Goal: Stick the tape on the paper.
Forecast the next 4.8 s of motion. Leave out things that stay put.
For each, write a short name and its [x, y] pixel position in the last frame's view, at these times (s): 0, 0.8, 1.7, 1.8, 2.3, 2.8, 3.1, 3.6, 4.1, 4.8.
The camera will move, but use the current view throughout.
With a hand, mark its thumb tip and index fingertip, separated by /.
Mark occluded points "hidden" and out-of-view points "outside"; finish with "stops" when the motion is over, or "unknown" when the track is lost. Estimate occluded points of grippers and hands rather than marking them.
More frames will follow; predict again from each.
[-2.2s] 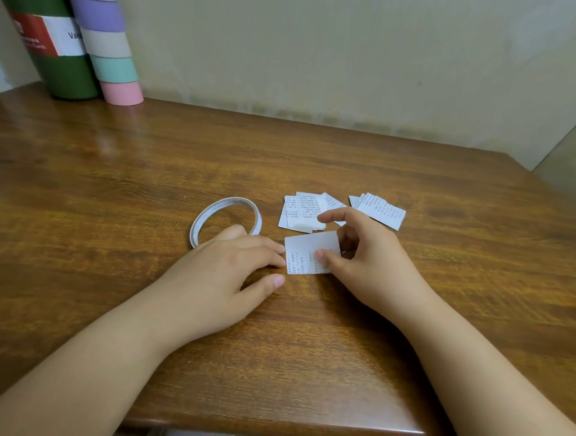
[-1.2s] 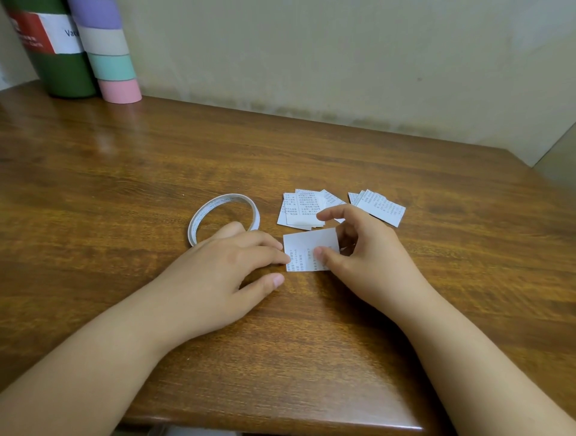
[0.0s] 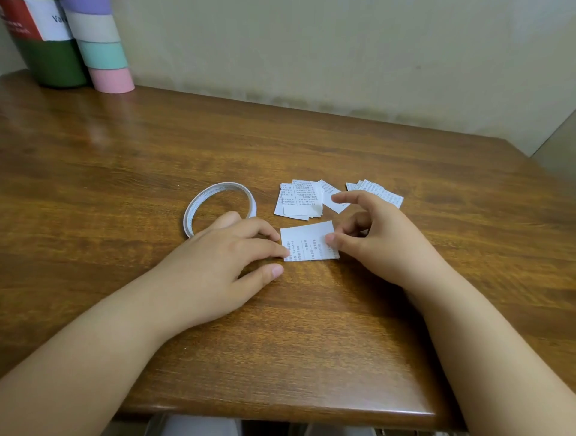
paper square with sparse print: [309, 242] [311, 230] [308, 148] [310, 145] [302, 154] [311, 174] [309, 241] [306, 245] stops
left hand: [285, 267]/[297, 254] [284, 258]/[298, 243] [285, 149]/[290, 161] [288, 149]/[293, 158] [279, 156]/[288, 169] [291, 175]/[284, 192] [296, 229]/[283, 234] [296, 234]/[282, 238] stops
right hand: [325, 234]/[328, 196] [326, 226]/[325, 191] [328, 170]/[346, 123] [326, 162]/[350, 115] [320, 166]/[322, 189] [316, 172]/[317, 200] [309, 228]/[327, 246] [292, 242]/[318, 250] [297, 237]/[314, 236] [301, 235]/[312, 233]

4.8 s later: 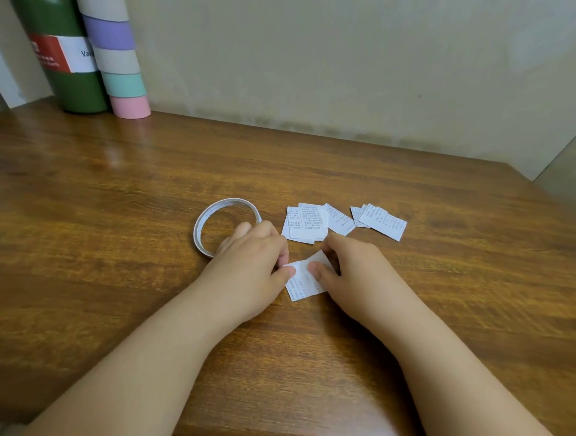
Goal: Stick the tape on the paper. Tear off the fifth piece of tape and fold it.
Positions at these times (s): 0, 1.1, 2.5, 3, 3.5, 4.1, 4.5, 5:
paper square with sparse print: [310, 275] [310, 275] [398, 217] stops
thin white tape roll: [228, 227] [228, 227] [272, 219] [308, 213] [297, 201] [293, 209] [292, 211] [290, 223]
left hand: [300, 258]/[288, 262] [300, 259]/[288, 263] [277, 233]/[285, 219] [310, 231]/[315, 211] [310, 235]/[321, 228] [300, 226]/[311, 232] [301, 227]/[313, 233] [302, 226]/[304, 233]
right hand: [306, 258]/[317, 257] [299, 262]/[319, 263] [320, 231]/[313, 208] [333, 215]/[328, 201] [321, 215]/[321, 201] [316, 214]/[323, 176] [312, 221]/[310, 212] [304, 232]/[305, 232]

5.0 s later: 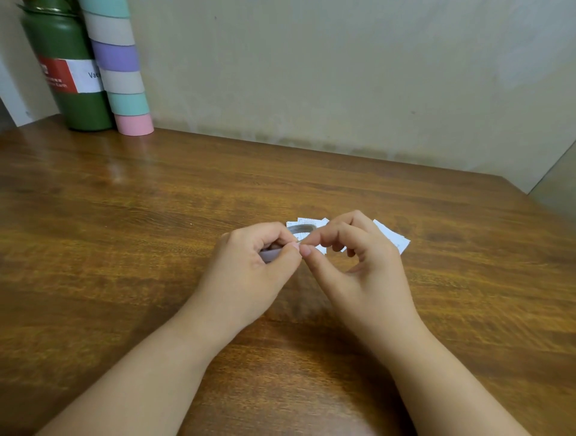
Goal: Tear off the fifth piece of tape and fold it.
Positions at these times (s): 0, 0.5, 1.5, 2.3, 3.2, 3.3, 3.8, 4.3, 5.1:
thin white tape roll: [288, 244] [281, 249] [286, 236] [259, 257] [257, 252] [250, 250] [262, 228] [259, 224] [261, 223]
small piece of tape: hidden [302, 248] [325, 198] [288, 209] [293, 218] [283, 212] [324, 226] [326, 230] [322, 233]
left hand: [300, 243]/[302, 250] [301, 244]/[302, 256] [292, 249]/[327, 252] [283, 221]/[306, 219] [297, 222]/[294, 237] [288, 216]/[294, 223] [311, 238]/[332, 227] [319, 256]/[338, 228] [306, 244]/[332, 235]
right hand: [302, 249]/[303, 249] [305, 243]/[302, 249] [340, 225]/[316, 199] [323, 255]/[284, 208] [348, 237]/[320, 207] [364, 226]/[349, 196] [330, 234]/[328, 232] [328, 237]/[327, 235] [322, 244]/[319, 242]

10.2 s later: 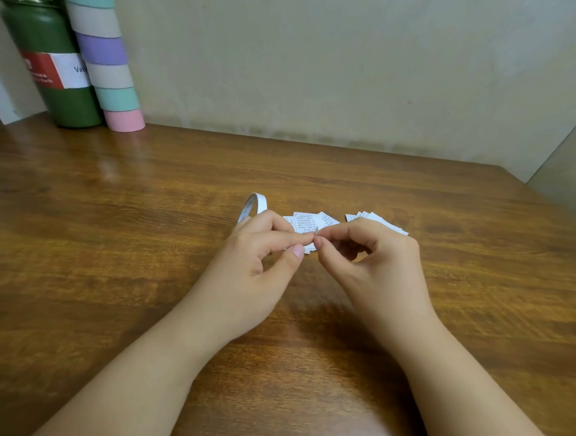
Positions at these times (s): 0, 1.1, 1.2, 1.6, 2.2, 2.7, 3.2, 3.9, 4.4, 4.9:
right hand: [314, 244]/[313, 241] [315, 243]/[315, 242] [316, 241]/[315, 241] [322, 233]/[319, 236] [321, 237]/[318, 239] [326, 233]/[322, 237] [320, 235]/[322, 238] stops

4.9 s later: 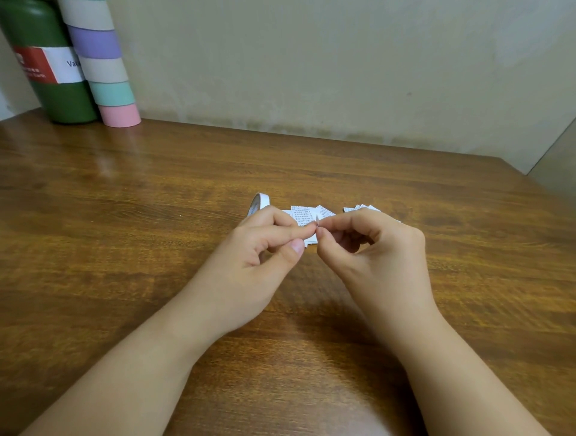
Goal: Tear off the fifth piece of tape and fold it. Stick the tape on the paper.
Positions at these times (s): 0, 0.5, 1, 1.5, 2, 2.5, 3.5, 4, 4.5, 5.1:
thin white tape roll: [258, 214] [258, 213] [255, 214] [239, 209] [227, 207] [216, 207] [200, 210] [199, 209] [206, 213] [228, 221]
small piece of tape: [317, 223] [316, 222] [315, 222] [302, 217] [292, 213] [283, 210] [274, 208] [273, 207] [282, 227] [294, 249]
small white tape backing scrap: hidden hidden hidden [327, 219] [390, 214] [402, 224] hidden hidden hidden hidden
paper square with dense print: [304, 221] [304, 221] [304, 221] [304, 221] [304, 221] [304, 221] [300, 226] [300, 214] [317, 277] [312, 281]
left hand: [305, 240]/[331, 227] [303, 236]/[328, 225] [298, 229]/[327, 227] [286, 222]/[311, 225] [275, 216]/[299, 218] [267, 212]/[291, 213] [261, 213]/[282, 213] [259, 213]/[279, 213] [260, 231]/[286, 229] [275, 257]/[293, 254]
right hand: [318, 229]/[314, 228] [319, 231]/[314, 227] [316, 231]/[314, 230] [328, 226]/[325, 232] [395, 212]/[391, 222] [414, 222]/[403, 207] [298, 234]/[298, 206] [312, 208]/[308, 210] [330, 267]/[343, 268] [300, 247]/[292, 249]

